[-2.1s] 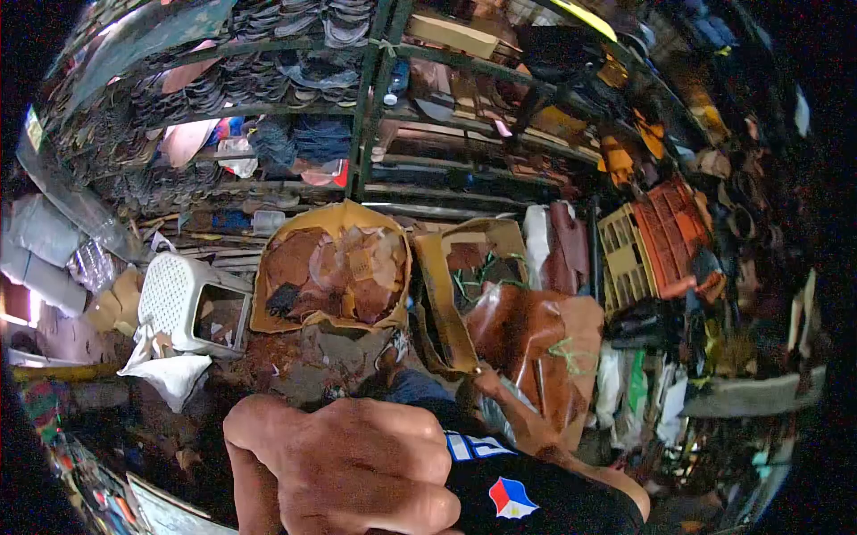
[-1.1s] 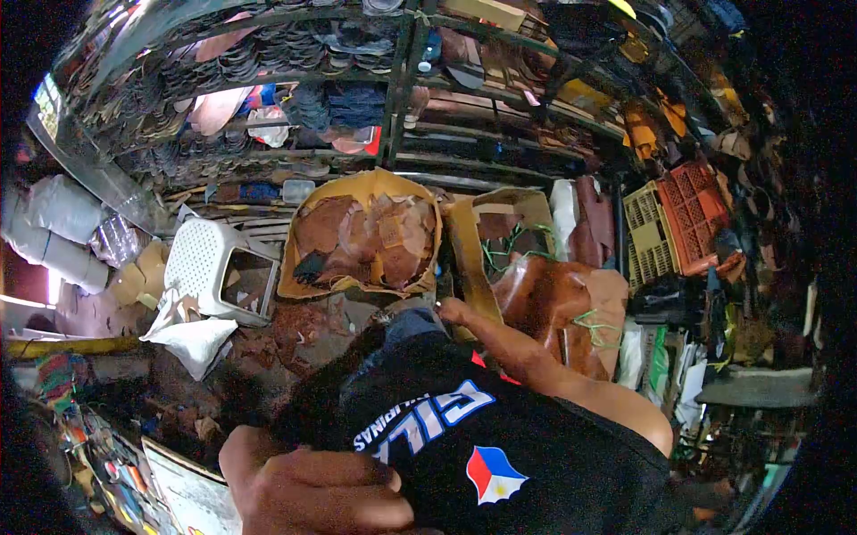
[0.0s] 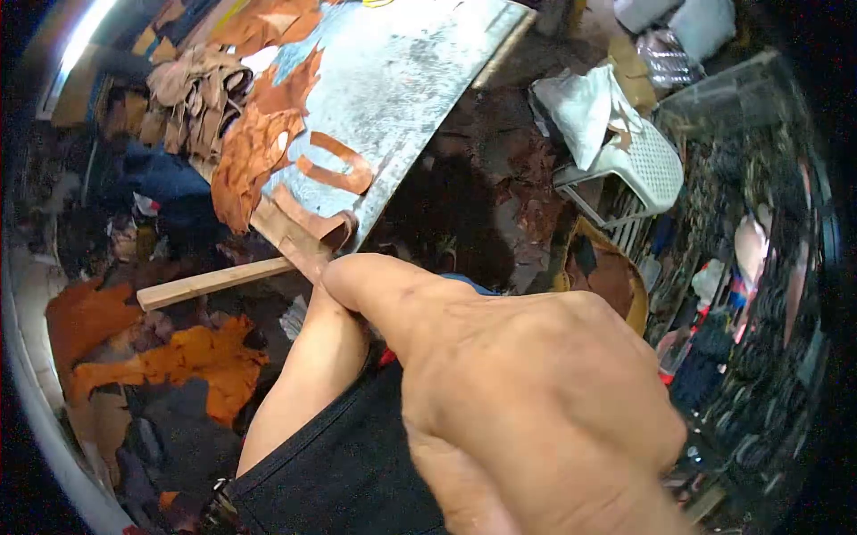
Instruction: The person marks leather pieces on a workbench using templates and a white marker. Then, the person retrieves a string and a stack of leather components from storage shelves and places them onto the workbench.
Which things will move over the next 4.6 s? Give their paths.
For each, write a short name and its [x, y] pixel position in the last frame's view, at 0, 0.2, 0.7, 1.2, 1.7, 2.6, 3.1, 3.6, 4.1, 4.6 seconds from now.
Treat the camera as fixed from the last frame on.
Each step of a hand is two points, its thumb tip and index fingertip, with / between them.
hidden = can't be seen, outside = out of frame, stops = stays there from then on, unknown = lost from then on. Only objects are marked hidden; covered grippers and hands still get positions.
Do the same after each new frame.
white marker: hidden hidden [422, 183] [358, 152] [388, 109] [415, 101] [432, 83] [412, 104] [427, 89] [399, 80]
curved tan leather strip: [343, 151] [343, 151] [343, 151] [340, 158] [324, 160] [391, 114] [388, 107] [367, 107] [366, 106] [351, 118]
curved tan leather strip: [328, 177] [328, 177] [328, 177] [330, 184] [327, 163] [416, 83] [416, 83] [416, 83] [414, 87] [409, 60]
left hand: [620, 520]/[727, 453] [494, 226]/[545, 138] [326, 158]/[327, 153] [373, 184]/[347, 170] [344, 149]/[336, 150] [400, 123]/[394, 140] [401, 113]/[386, 129] [369, 100]/[379, 109] [365, 103]/[372, 113] [339, 112]/[342, 104]
right hand: [522, 286]/[521, 287] [534, 279]/[535, 282] [411, 178]/[417, 164] [349, 159]/[351, 158] [364, 109]/[369, 130] [409, 106]/[410, 105] [422, 85]/[421, 88] [406, 107]/[408, 107] [411, 102]/[417, 105] [393, 88]/[387, 75]

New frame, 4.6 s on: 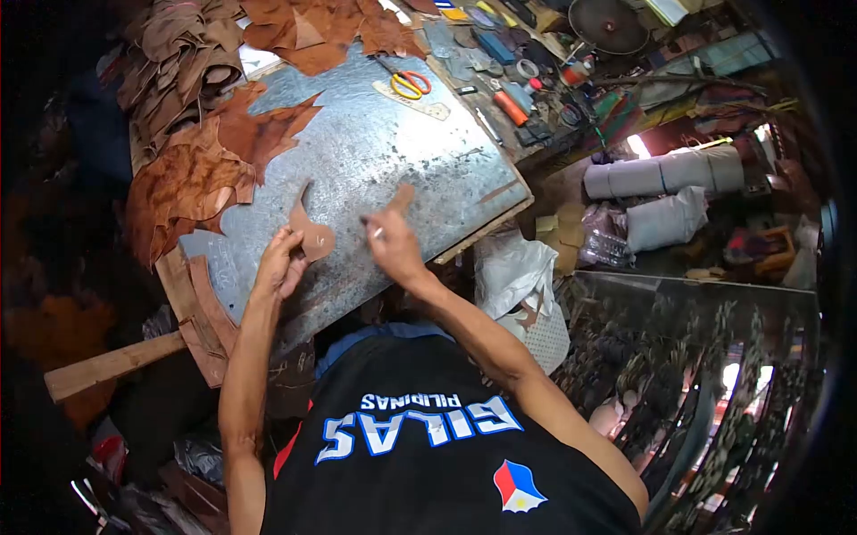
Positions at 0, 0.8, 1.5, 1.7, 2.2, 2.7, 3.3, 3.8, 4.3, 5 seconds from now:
white marker: [376, 233] [369, 246] [253, 344] [257, 351] [356, 245] [539, 107] [540, 107] [541, 107] [510, 109] [435, 173]
curved tan leather strip: [304, 223] [325, 234] [213, 313] [213, 315] [214, 306] stops
curved tan leather strip: [396, 206] [336, 234] [216, 316] [216, 318] hidden hidden hidden hidden hidden hidden
trapezoid metal template: [518, 98] [518, 98] [518, 98] [518, 98] [518, 98] [518, 98] [530, 86] [525, 89] [473, 95] [400, 195]
stack of brown trapezoid leather pieces: hidden hidden hidden hidden hidden hidden hidden hidden [462, 112] [384, 189]
left hand: [300, 231]/[306, 218] [304, 223]/[290, 211] [206, 317]/[193, 299] [200, 316]/[188, 301] [223, 272]/[214, 254] [377, 224]/[366, 204] [383, 216]/[368, 195] [381, 215]/[364, 193] [385, 131]/[387, 142] [377, 199]/[370, 183]
right hand: [366, 238]/[368, 218] [346, 243]/[342, 240] [244, 352]/[236, 328] [249, 356]/[239, 331] [345, 242]/[340, 238] [538, 102]/[537, 109] [527, 104]/[532, 112] [526, 105]/[531, 109] [494, 108]/[488, 105] [424, 187]/[422, 188]

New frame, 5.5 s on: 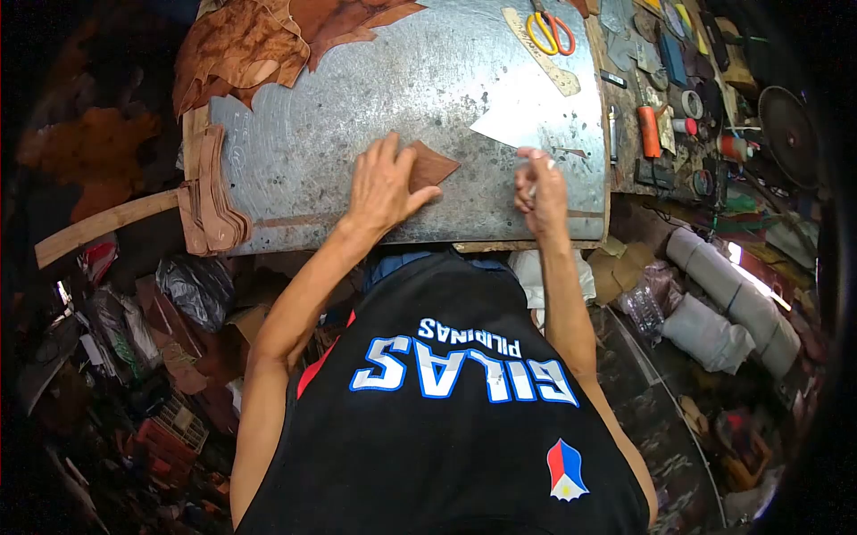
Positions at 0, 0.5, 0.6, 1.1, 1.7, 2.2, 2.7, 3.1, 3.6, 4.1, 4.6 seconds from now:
white marker: [542, 177] [467, 177] [462, 173] [463, 174] [489, 167] [462, 178] [482, 173] [461, 179] [472, 182] stops
left hand: [428, 184]/[408, 151] [434, 193]/[423, 168] [433, 189]/[426, 165] [435, 191]/[433, 156] [439, 191]/[429, 151] [426, 176]/[436, 147] [432, 180]/[431, 147] [428, 178]/[436, 144] stops
right hand: [546, 152]/[517, 154] [459, 174]/[457, 169] [453, 172]/[452, 166] [455, 170]/[451, 165] [478, 164]/[475, 160] [449, 178]/[450, 175] [472, 170]/[469, 170] [451, 180]/[451, 174] [459, 180]/[457, 177] stops

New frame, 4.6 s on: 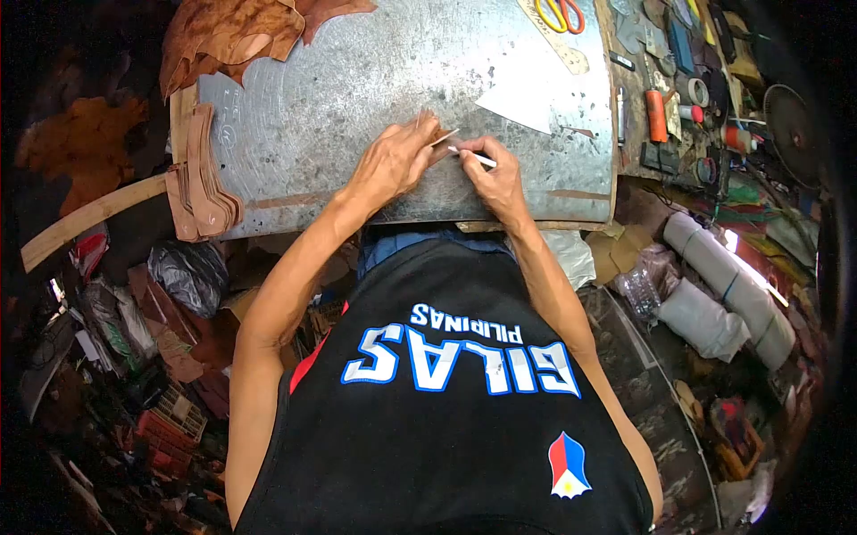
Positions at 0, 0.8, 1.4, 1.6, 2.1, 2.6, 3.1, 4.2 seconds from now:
white marker: [475, 156] [494, 147] [487, 166] [506, 178] [511, 177] [645, 116] hidden hidden
stack of brown trapezoid leather pieces: [439, 144] [440, 145] [433, 147] [422, 152] [421, 151] [454, 129] [425, 91] [410, 93]
dark-handled cutting knife: [620, 118] [620, 118] [620, 118] [620, 118] [620, 118] [620, 118] [620, 103] [497, 119]
left hand: [427, 150]/[437, 115] [433, 159]/[443, 130] [431, 149]/[439, 114] [414, 138]/[419, 107] [411, 152]/[408, 109] [452, 108]/[454, 100] [422, 70]/[424, 61] outside
right hand: [466, 154]/[462, 153] [482, 144]/[476, 143] [485, 139]/[478, 157] [509, 142]/[494, 164] [501, 166]/[499, 167] [646, 121]/[648, 117] [626, 104]/[628, 100] [439, 119]/[416, 85]

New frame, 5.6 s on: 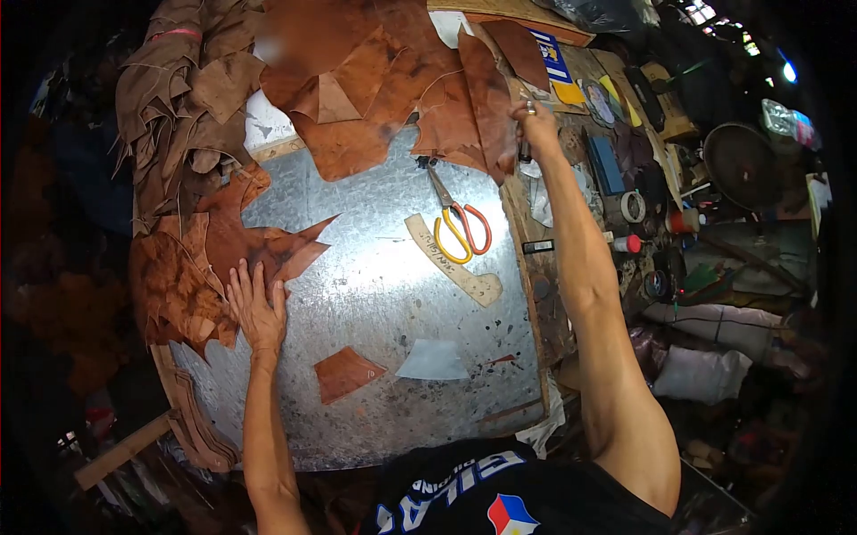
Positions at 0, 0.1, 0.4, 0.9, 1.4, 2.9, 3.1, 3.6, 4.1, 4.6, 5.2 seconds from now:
trapezoid metal template: [433, 360] [433, 360] [433, 360] [433, 360] [433, 360] [433, 360] [433, 360] [429, 373] [378, 411] [380, 407] [367, 441]
stack of brown trapezoid leather pieces: [345, 373] [345, 373] [345, 373] [345, 373] [345, 373] [331, 390] [281, 400] [269, 428] stops
dark-handled cutting knife: [526, 131] [535, 138] [553, 136] [490, 94] [509, 136] [465, 424] [440, 429] [454, 370] [426, 388] [435, 385] [429, 401]
long pointed brown leather scrap: [489, 102] [499, 100] [525, 101] [443, 69] [428, 94] hidden hidden hidden hidden hidden hidden
irregular brown leather scrap: [449, 123] [449, 123] [449, 123] [449, 123] [476, 125] [404, 393] [376, 404] [371, 416] [356, 421] [352, 445] [360, 447]
right hand: [512, 111]/[513, 107] [524, 110]/[526, 106] [548, 105]/[551, 100] [477, 61]/[478, 57] [493, 148]/[499, 149] [450, 426]/[446, 410] [432, 433]/[426, 415] [444, 384]/[446, 353] [401, 392]/[401, 382] [413, 375]/[412, 356] [407, 396]/[408, 380]

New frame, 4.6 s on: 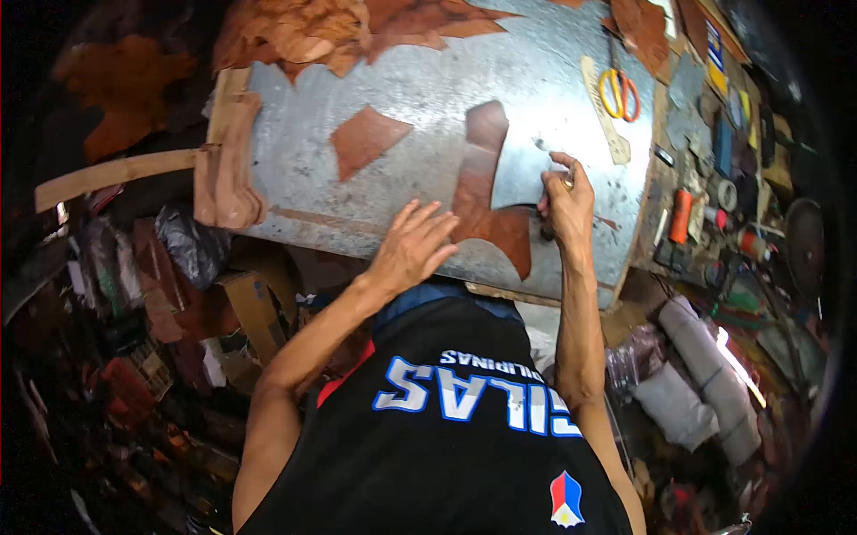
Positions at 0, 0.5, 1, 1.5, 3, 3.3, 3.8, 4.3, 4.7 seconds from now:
trapezoid metal template: [522, 174] [504, 194] [511, 205] [474, 210] stops
dark-handled cutting knife: [557, 201] [536, 220] [579, 281] [496, 187] [482, 180] [478, 179] [469, 184] [461, 245] [460, 259]
irregular brown leather scrap: [482, 194] [510, 187] [521, 196] [488, 233] stops
left hand: [452, 247]/[453, 218] [477, 206]/[491, 171] [479, 209]/[490, 192] [556, 243]/[525, 196] [550, 251]/[521, 192] unknown
right hand: [546, 175]/[549, 160] [523, 199]/[527, 186] [590, 257]/[591, 248] [487, 192]/[501, 174] [482, 173]/[493, 166] [477, 175]/[488, 167] [468, 182]/[480, 177] [458, 252]/[467, 237] [457, 262]/[465, 244]

